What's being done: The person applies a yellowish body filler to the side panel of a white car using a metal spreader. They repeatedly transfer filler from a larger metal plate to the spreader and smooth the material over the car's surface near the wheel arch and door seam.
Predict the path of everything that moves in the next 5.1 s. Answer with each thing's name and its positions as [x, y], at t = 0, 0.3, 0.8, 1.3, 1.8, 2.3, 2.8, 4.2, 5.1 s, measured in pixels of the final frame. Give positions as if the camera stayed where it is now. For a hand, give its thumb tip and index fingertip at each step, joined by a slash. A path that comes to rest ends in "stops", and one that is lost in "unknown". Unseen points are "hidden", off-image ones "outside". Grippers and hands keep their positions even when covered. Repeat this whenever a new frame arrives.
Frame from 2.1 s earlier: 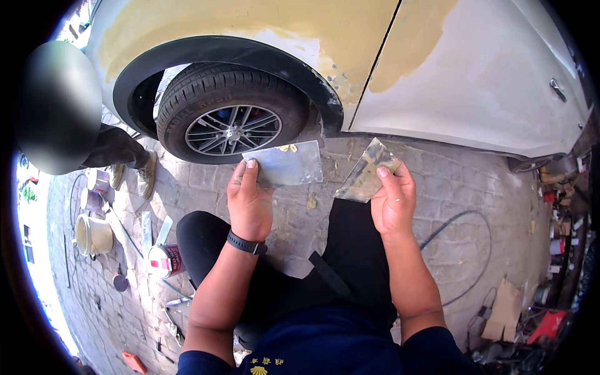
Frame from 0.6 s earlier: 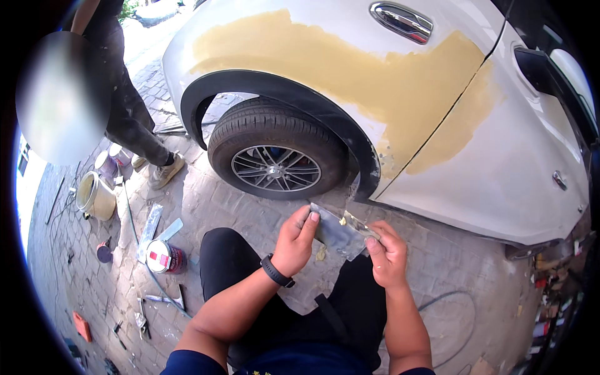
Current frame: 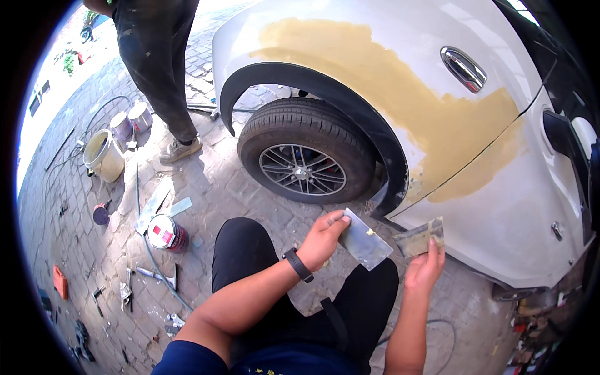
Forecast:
larger rectangular metal filler plate: [364, 240] [366, 246] [354, 221] [367, 244] [368, 233] [347, 210] [341, 212] [343, 215] [366, 225]
filler-stained metal spreader: [420, 238] [391, 242] [399, 261] [382, 251] [397, 224] [421, 61] [408, 114] [450, 192] [390, 243]
left hand: [347, 217]/[354, 222] [353, 223]/[353, 229] [337, 211]/[345, 210] [365, 251]/[375, 237] [346, 217]/[355, 218] [323, 199]/[335, 197] [317, 200]/[331, 196] [323, 204]/[334, 203] [348, 227]/[355, 224]
right hand: [431, 241]/[434, 230] [394, 255]/[392, 248] [415, 259]/[414, 247] [394, 246]/[392, 238] [409, 234]/[404, 224] [431, 81]/[426, 64] [395, 128]/[392, 108] [456, 197]/[458, 182] [402, 241]/[403, 231]

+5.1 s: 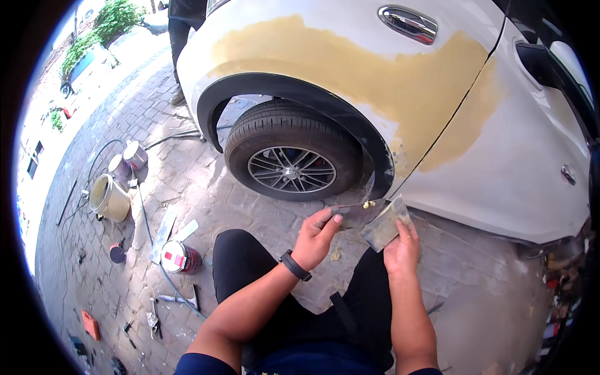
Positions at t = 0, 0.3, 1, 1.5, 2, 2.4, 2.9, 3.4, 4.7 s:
larger rectangular metal filler plate: [354, 210] [352, 224] [356, 229] [346, 207] [378, 215] [358, 203] [374, 200] [344, 211] [205, 293]
filler-stained metal spreader: [387, 224] [373, 226] [384, 221] [412, 238] [395, 231] [400, 231] [415, 214] [379, 213] [212, 290]
left hand: [335, 216]/[343, 211] [351, 233]/[358, 217] [334, 214]/[335, 221] [325, 206]/[335, 203] [359, 220]/[364, 222] [341, 206]/[350, 206] [359, 204]/[369, 205] [338, 239]/[344, 220] [207, 302]/[207, 297]
right hand: [399, 220]/[398, 209] [384, 220]/[381, 212] [389, 233]/[385, 219] [423, 237]/[422, 228] [401, 239]/[405, 233] [410, 226]/[409, 221] [428, 204]/[420, 199] [391, 202]/[374, 192] [350, 221]/[346, 220]

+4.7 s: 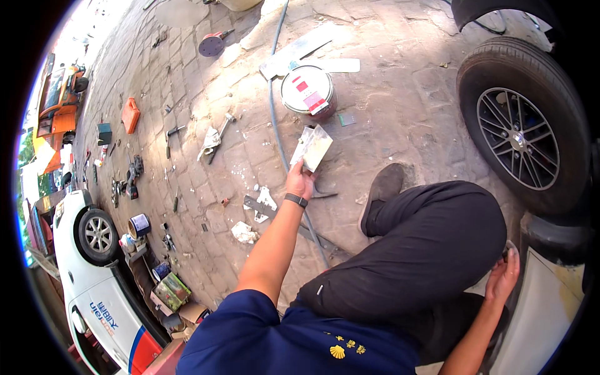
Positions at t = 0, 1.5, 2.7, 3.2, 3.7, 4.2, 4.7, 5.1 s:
larger rectangular metal filler plate: [306, 147] [404, 206] [535, 303] [518, 283] [499, 280] [500, 283] stops
filler-stained metal spreader: [317, 150] [398, 213] [526, 310] [512, 287] hidden hidden hidden hidden
steel body hammer: [317, 191] [423, 256] [505, 336] [524, 314] [528, 286] stops
left hand: [301, 159]/[303, 152] [369, 224]/[395, 196] [528, 305]/[531, 297] [514, 281]/[510, 276] [495, 278]/[497, 274] [494, 281]/[498, 277] stops
right hand: [512, 250]/[509, 241] [482, 289]/[475, 277] [506, 341]/[497, 334] [524, 325]/[517, 317] [532, 304]/[528, 295] [542, 301]/[536, 296] stops

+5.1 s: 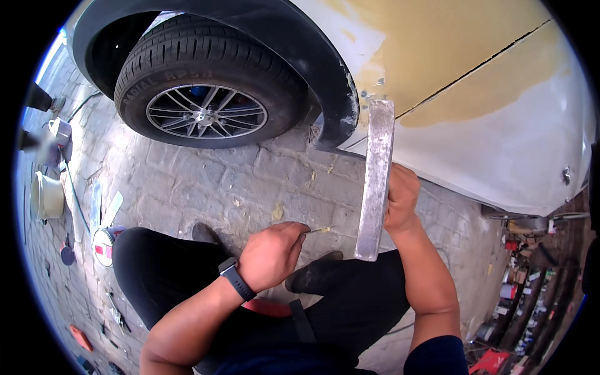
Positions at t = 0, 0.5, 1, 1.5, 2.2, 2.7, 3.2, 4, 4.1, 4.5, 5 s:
larger rectangular metal filler plate: [317, 231] [317, 232] [320, 232] [317, 233] [320, 233] [321, 233] [320, 234] [290, 185] [280, 175] [268, 173] [275, 179]
filler-stained metal spreader: hidden hidden hidden hidden hidden hidden hidden [302, 201] [293, 189] [279, 187] [286, 192]
steel body hammer: [377, 182] [366, 182] [368, 159] [358, 171] [363, 180] [367, 170] [362, 168] [385, 189] [385, 189] [362, 187] [351, 194]
left hand: [298, 241]/[305, 231] [299, 240]/[305, 231] [300, 240]/[306, 230] [301, 243]/[308, 232] [304, 242]/[308, 234] [302, 242]/[308, 231] [302, 241]/[307, 234] [270, 201]/[277, 199] [258, 188]/[271, 180] [244, 187]/[255, 180] [251, 193]/[260, 189]
right hand: [368, 187]/[377, 179] [362, 199]/[375, 184] [357, 189]/[371, 181] [357, 196]/[371, 185] [362, 198]/[372, 184] [364, 192]/[374, 186] [365, 194]/[370, 182] [373, 198]/[371, 188] [374, 199]/[371, 190] [363, 199]/[375, 188] [353, 206]/[365, 191]

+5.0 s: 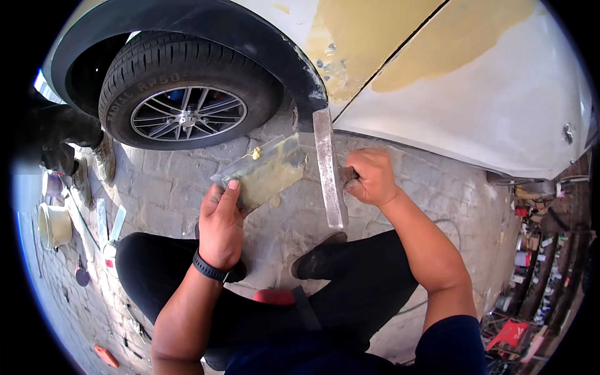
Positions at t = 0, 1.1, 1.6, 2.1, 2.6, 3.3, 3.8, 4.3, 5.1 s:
larger rectangular metal filler plate: [255, 165] [263, 166] [258, 163] [261, 163] [261, 168] [263, 170] [279, 166] [287, 163] [272, 174]
filler-stained metal spreader: [268, 176] [270, 179] [262, 177] [265, 177] [270, 180] [273, 180] [281, 178] [293, 178] [279, 184]
steel body hammer: [336, 171] [334, 147] [319, 145] [321, 144] [323, 141] [330, 142] [338, 133] [371, 144] [325, 135]
left hand: [233, 182]/[243, 177] [237, 180]/[237, 195] [229, 178]/[232, 185] [231, 177]/[234, 181] [241, 179]/[242, 195] [244, 182]/[245, 191] [261, 175]/[260, 189] [269, 172]/[268, 184] [253, 182]/[249, 200]
right hand: [337, 182]/[352, 166] [330, 168]/[350, 164] [322, 164]/[343, 158] [322, 165]/[340, 159] [320, 168]/[340, 159] [330, 163]/[352, 153] [344, 151]/[354, 148] [366, 160]/[361, 152] [318, 162]/[337, 154]

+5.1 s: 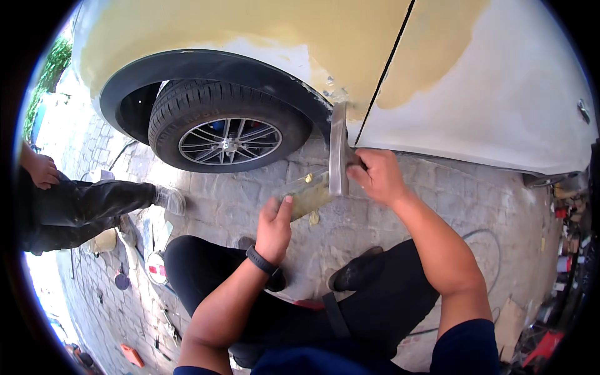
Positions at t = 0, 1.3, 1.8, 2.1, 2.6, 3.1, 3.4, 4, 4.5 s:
larger rectangular metal filler plate: [305, 191] [299, 189] [301, 174] [329, 174] [301, 173] [301, 204] [297, 213] [244, 182] [198, 182]
filler-stained metal spreader: [310, 200] [306, 199] [311, 185] [342, 185] [391, 184] [331, 210] [320, 206] [290, 234] [288, 253]
steel body hammer: [345, 154] [341, 142] [385, 196] [388, 207] stops
left hand: [287, 199]/[284, 215] [282, 199]/[284, 212] [284, 185]/[286, 199] [309, 197]/[316, 196] [270, 189]/[290, 179] [280, 222]/[291, 201] [274, 226]/[285, 206] [213, 203]/[225, 192] [180, 199]/[184, 191]
right hand: [340, 178]/[358, 170] [332, 180]/[353, 167] [382, 203]/[397, 199] [376, 181]/[359, 185] [406, 185]/[399, 184] [345, 232]/[314, 217] [346, 228]/[328, 210] [308, 249]/[305, 238] [299, 245]/[283, 229]

